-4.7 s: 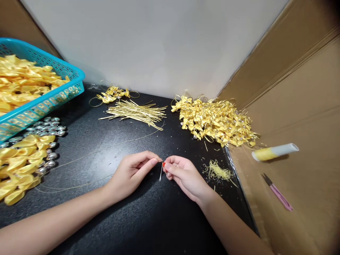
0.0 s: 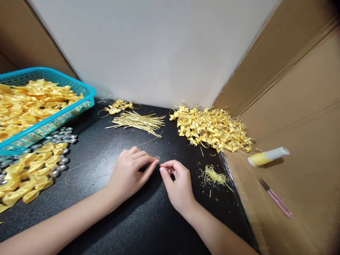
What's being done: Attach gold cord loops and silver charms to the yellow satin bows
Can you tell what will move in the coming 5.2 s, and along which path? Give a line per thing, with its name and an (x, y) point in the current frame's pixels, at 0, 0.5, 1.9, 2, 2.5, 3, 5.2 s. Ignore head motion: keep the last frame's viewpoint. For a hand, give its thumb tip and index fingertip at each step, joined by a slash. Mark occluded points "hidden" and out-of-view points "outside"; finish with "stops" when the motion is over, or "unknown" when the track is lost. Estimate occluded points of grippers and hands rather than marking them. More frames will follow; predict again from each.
long thin gold thread: (88, 178) (86, 165) (135, 148) (134, 149) (142, 143) (125, 148) hidden
silver sewing needle: (155, 155) (150, 151) hidden hidden hidden hidden hidden
left hand: (157, 162)/(155, 165) (143, 144)/(141, 149) (128, 126)/(130, 123) (131, 131)/(132, 129) (138, 143)/(142, 142) (124, 135)/(130, 137) unknown
right hand: (162, 169)/(159, 170) (161, 170)/(159, 171) (250, 190)/(246, 190) (250, 185)/(248, 183) (138, 150)/(137, 157) (130, 155)/(135, 146) (172, 166)/(163, 140)

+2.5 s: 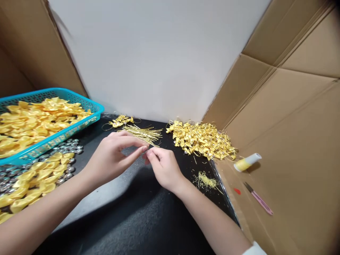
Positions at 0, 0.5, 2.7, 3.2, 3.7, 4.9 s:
long thin gold thread: (148, 149) (135, 153) hidden (172, 115) (171, 124) (163, 172)
silver sewing needle: hidden hidden hidden (188, 63) (182, 69) (117, 172)
left hand: (146, 148)/(148, 149) (137, 142)/(139, 145) unknown
right hand: (145, 154)/(144, 161) (139, 158)/(142, 152) (170, 170)/(163, 149) (164, 149)/(154, 154) (158, 149)/(150, 153) (209, 169)/(216, 178)

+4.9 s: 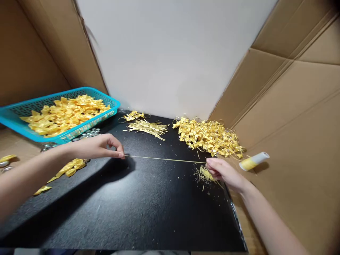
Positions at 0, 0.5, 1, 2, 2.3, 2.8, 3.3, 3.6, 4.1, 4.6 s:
long thin gold thread: (165, 159) (152, 172) (158, 172) (174, 165) (177, 163) (178, 168) (176, 166) stops
silver sewing needle: (127, 156) (105, 180) hidden hidden hidden hidden hidden hidden hidden hidden
left hand: (125, 155)/(120, 161) (102, 177)/(97, 188) unknown
right hand: (207, 160)/(215, 171) (192, 164)/(192, 171) (185, 162)/(186, 168) (177, 168)/(177, 166) (181, 165)/(181, 172) (179, 171)/(180, 175) (178, 169)/(177, 169) (173, 172)/(174, 172) (175, 169)/(176, 174) (175, 171)/(176, 174)

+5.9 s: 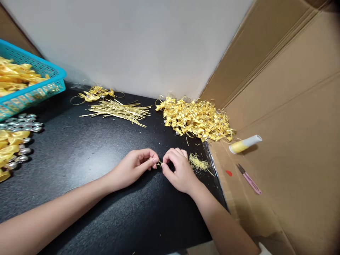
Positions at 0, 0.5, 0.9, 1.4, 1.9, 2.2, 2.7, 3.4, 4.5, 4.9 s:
long thin gold thread: (160, 164) (160, 164) (158, 160) (159, 158) (158, 160) (160, 160) (159, 158) (169, 151) (157, 161) (160, 162)
left hand: (159, 159)/(157, 166) (160, 159)/(157, 164) (159, 157)/(158, 161) (160, 157)/(158, 160) (157, 154)/(156, 155) (155, 157)/(156, 156) (152, 152)/(154, 152) (150, 151)/(152, 153) (157, 152)/(160, 155) (161, 166)/(158, 175)
right hand: (164, 163)/(165, 167) (167, 162)/(169, 167) (160, 161)/(156, 163) (160, 159)/(158, 162) (162, 161)/(160, 164) (160, 162)/(162, 159) (172, 158)/(173, 160) (193, 146)/(194, 154) (158, 167)/(159, 173) (162, 161)/(162, 164)

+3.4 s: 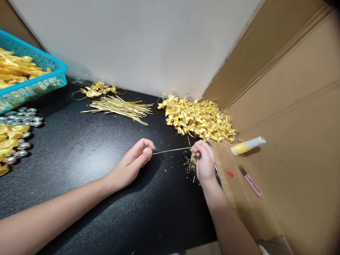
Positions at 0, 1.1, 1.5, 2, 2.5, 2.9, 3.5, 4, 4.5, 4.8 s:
long thin gold thread: (171, 150) (159, 160) (162, 162) (157, 154) (161, 159) (161, 160) (162, 158) (163, 160) stops
left hand: (152, 150)/(153, 151) (159, 151)/(161, 154) (162, 165)/(159, 174) (158, 156)/(155, 166) (160, 158)/(157, 162) (161, 160)/(155, 161) (161, 159)/(159, 158) (162, 162)/(162, 164) stops
right hand: (195, 146)/(196, 154) (160, 166)/(160, 172) (163, 160)/(163, 163) (156, 164)/(160, 167) (165, 156)/(167, 160) (165, 157)/(170, 155) (163, 158)/(168, 157) (166, 160)/(166, 160) (167, 161)/(162, 164) (162, 164)/(161, 164)

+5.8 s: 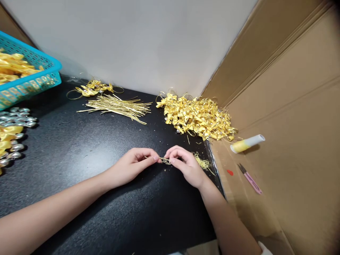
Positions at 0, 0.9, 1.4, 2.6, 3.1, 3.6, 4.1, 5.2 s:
left hand: (161, 158)/(161, 167) (160, 159)/(160, 167) (160, 159)/(159, 168) (156, 159)/(155, 170) (155, 158)/(154, 168) (153, 154)/(152, 164) (152, 153)/(152, 162) (159, 165)/(161, 164)
right hand: (169, 159)/(171, 165) (166, 165)/(166, 154) (167, 163)/(164, 158) (163, 162)/(163, 165) (166, 164)/(167, 166) (167, 165)/(167, 168) (168, 165)/(168, 168) (163, 168)/(164, 171)

